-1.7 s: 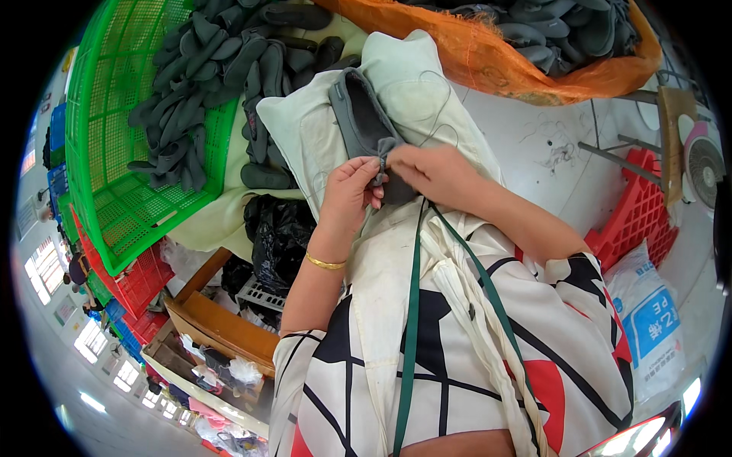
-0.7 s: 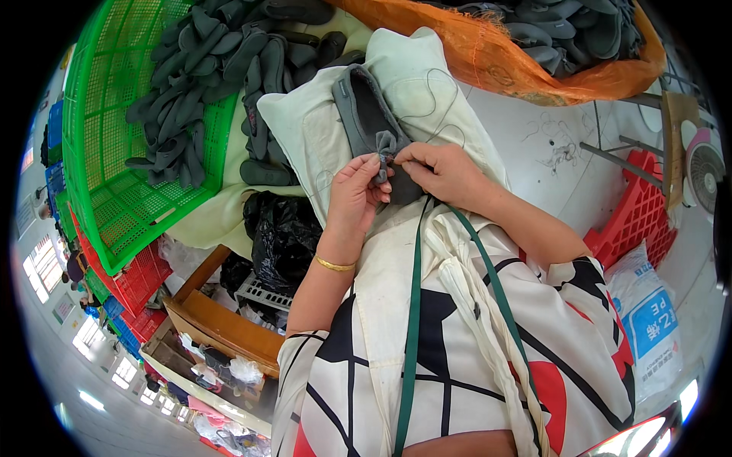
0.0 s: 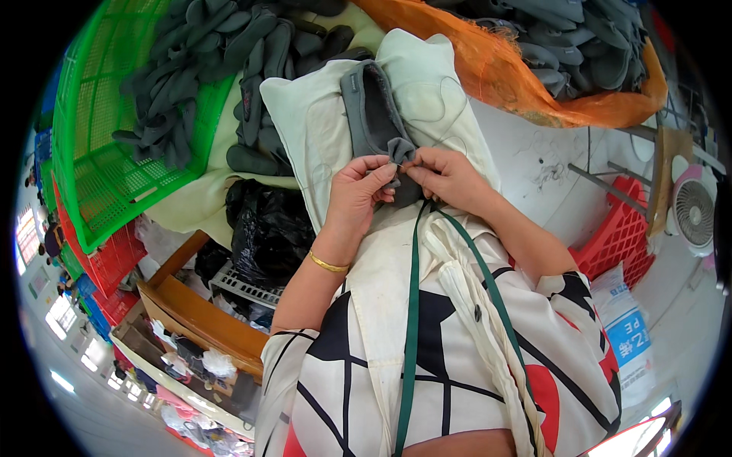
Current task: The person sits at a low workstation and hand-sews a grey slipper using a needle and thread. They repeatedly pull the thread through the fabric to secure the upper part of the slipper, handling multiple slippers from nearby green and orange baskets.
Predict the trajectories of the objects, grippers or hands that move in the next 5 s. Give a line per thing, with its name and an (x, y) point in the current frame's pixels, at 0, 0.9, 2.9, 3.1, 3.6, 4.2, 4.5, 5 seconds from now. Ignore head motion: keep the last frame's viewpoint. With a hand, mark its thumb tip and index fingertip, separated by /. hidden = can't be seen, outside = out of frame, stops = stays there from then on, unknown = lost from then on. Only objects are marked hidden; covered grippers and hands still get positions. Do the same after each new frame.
sewing needle with grey thread: (401, 167) (402, 169) hidden hidden (668, 75) (398, 172) stops
left hand: (386, 166)/(387, 160) (396, 168)/(396, 164) (399, 188)/(402, 179) (398, 188)/(401, 178) (394, 186)/(396, 175) (390, 194)/(395, 186) stops

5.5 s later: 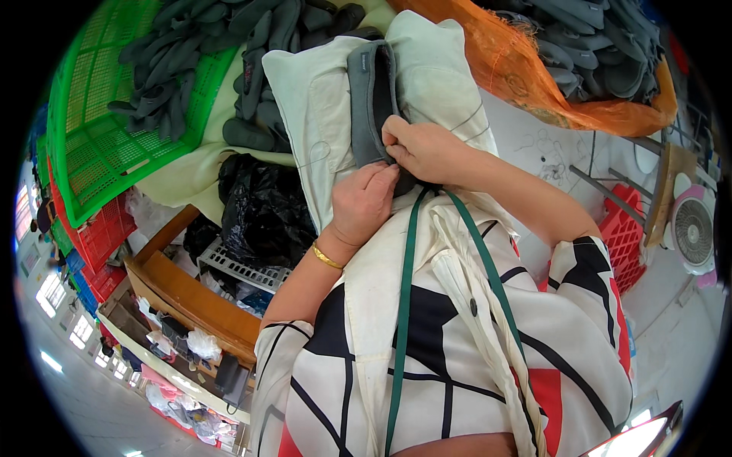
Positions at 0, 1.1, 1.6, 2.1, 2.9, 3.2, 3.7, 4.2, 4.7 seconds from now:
grey slipper with bow: (373, 112) (377, 122) stops
sewing needle with grey thread: (387, 149) hidden hidden (574, 19) (389, 180) (389, 179) stops
left hand: (393, 178)/(397, 169) (390, 183)/(391, 176) (382, 184)/(381, 179) (383, 180)/(380, 169) (379, 184)/(372, 176) stops
right hand: (393, 150)/(396, 141) (380, 104)/(385, 115) unknown

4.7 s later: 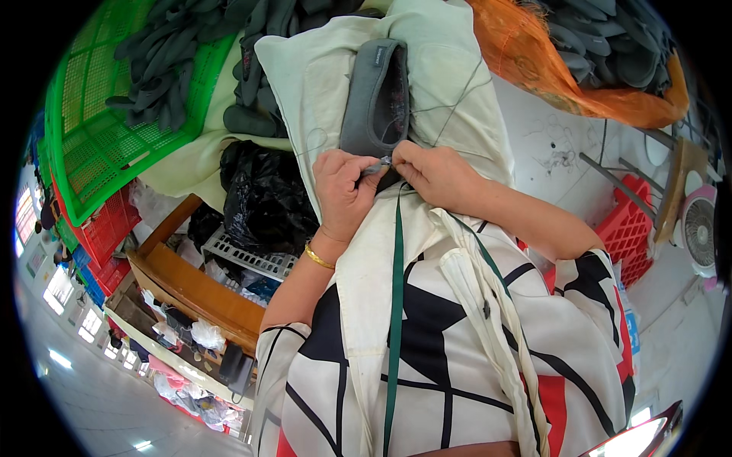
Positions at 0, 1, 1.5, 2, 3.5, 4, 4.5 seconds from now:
sewing needle with grey thread: (390, 161) (374, 151) (436, 29) hidden hidden hidden hidden
right hand: (403, 169)/(402, 162) (376, 154)/(382, 148) outside/(425, 16) unknown

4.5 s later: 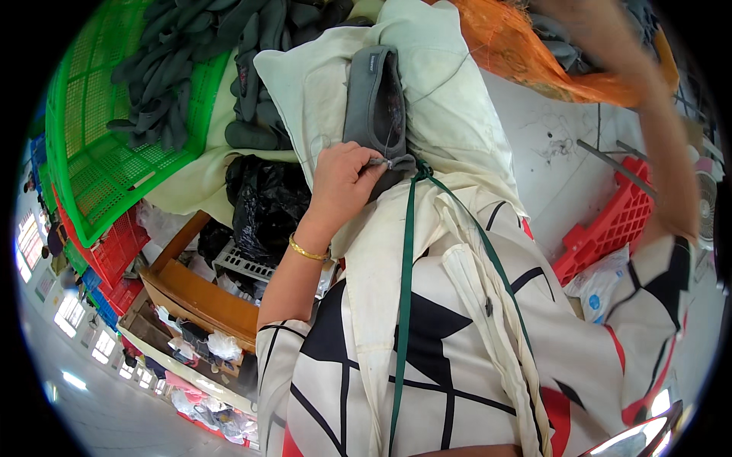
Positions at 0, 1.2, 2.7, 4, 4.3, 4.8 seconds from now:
grey slipper with bow: (376, 112) (366, 117) (324, 127) (335, 128) stops
sewing needle with grey thread: hidden (370, 123) (313, 111) (323, 89) (363, 99) (468, 91)
left hand: (381, 166)/(377, 163) (374, 184)/(344, 175) (314, 127)/(298, 120) (290, 107)/(293, 117) (295, 114)/(298, 122) (308, 116)/(296, 111)
right hand: (486, 17)/(479, 10) (381, 135)/(401, 135) (329, 111)/(312, 102) (343, 38)/(354, 61) (388, 51)/(399, 76) (465, 109)/(466, 107)

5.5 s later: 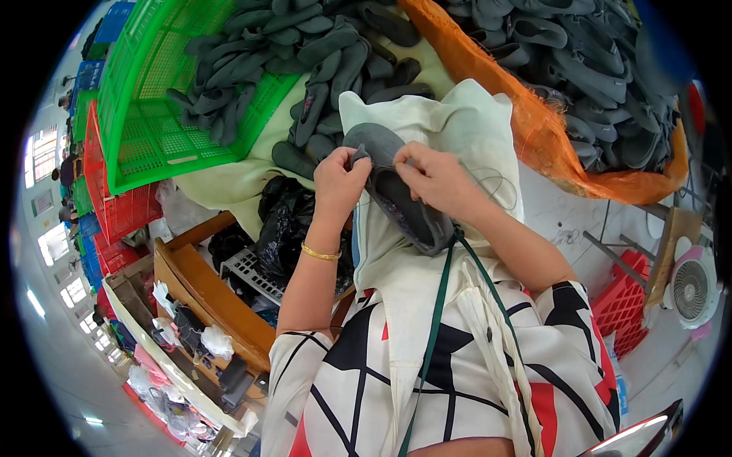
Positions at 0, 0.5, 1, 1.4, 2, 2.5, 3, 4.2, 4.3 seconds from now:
sewing needle with grey thread: (389, 167) (380, 165) (380, 165) (377, 164) (378, 162) (370, 151) (357, 111) (415, 130) (415, 127)
left hand: (365, 158)/(361, 161) (366, 158)/(362, 163) (368, 157)/(368, 164) (367, 158)/(368, 163) (366, 157)/(370, 162) (366, 156)/(370, 158) (368, 156)/(369, 159) (375, 167)/(374, 150) (377, 169)/(374, 151)
right hand: (402, 170)/(401, 169) (394, 174)/(394, 171) (391, 171)/(392, 167) (392, 169)/(392, 165) (394, 166)/(391, 163) (380, 153)/(383, 149) (365, 112)/(367, 121) (421, 141)/(427, 140) (421, 134)/(427, 134)

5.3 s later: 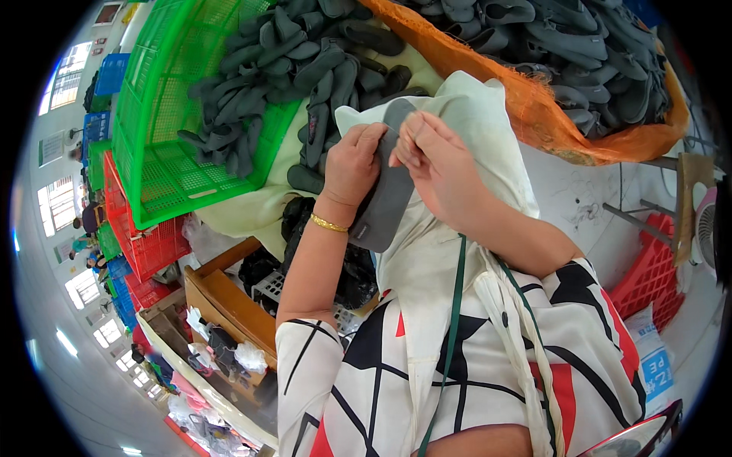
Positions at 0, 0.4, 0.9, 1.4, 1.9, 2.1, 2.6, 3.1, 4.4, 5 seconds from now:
grey slipper with bow: (384, 183) (426, 219) (432, 220) (434, 217) (430, 218) (427, 218) (428, 219) (431, 214) (433, 212) (435, 228)
sewing needle with grey thread: (395, 149) (478, 149) (485, 162) (578, 190) (437, 176) (434, 176) (432, 171) (655, 160) (596, 144) (458, 199)
left hand: (374, 149)/(384, 130) (424, 190)/(431, 170) (448, 190)/(438, 203) (438, 195)/(432, 200) (432, 194)/(429, 198) (429, 190)/(427, 193) (430, 187)/(430, 190) (420, 191)/(421, 195) (426, 174)/(422, 164) (456, 191)/(450, 205)
right hand: (414, 118)/(418, 144) (483, 139)/(479, 141) (493, 160)/(492, 152) (583, 181)/(586, 178) (453, 179)/(450, 177) (452, 178)/(450, 177) (440, 168)/(438, 166) (662, 152)/(659, 150) (612, 153)/(612, 145) (466, 212)/(465, 207)

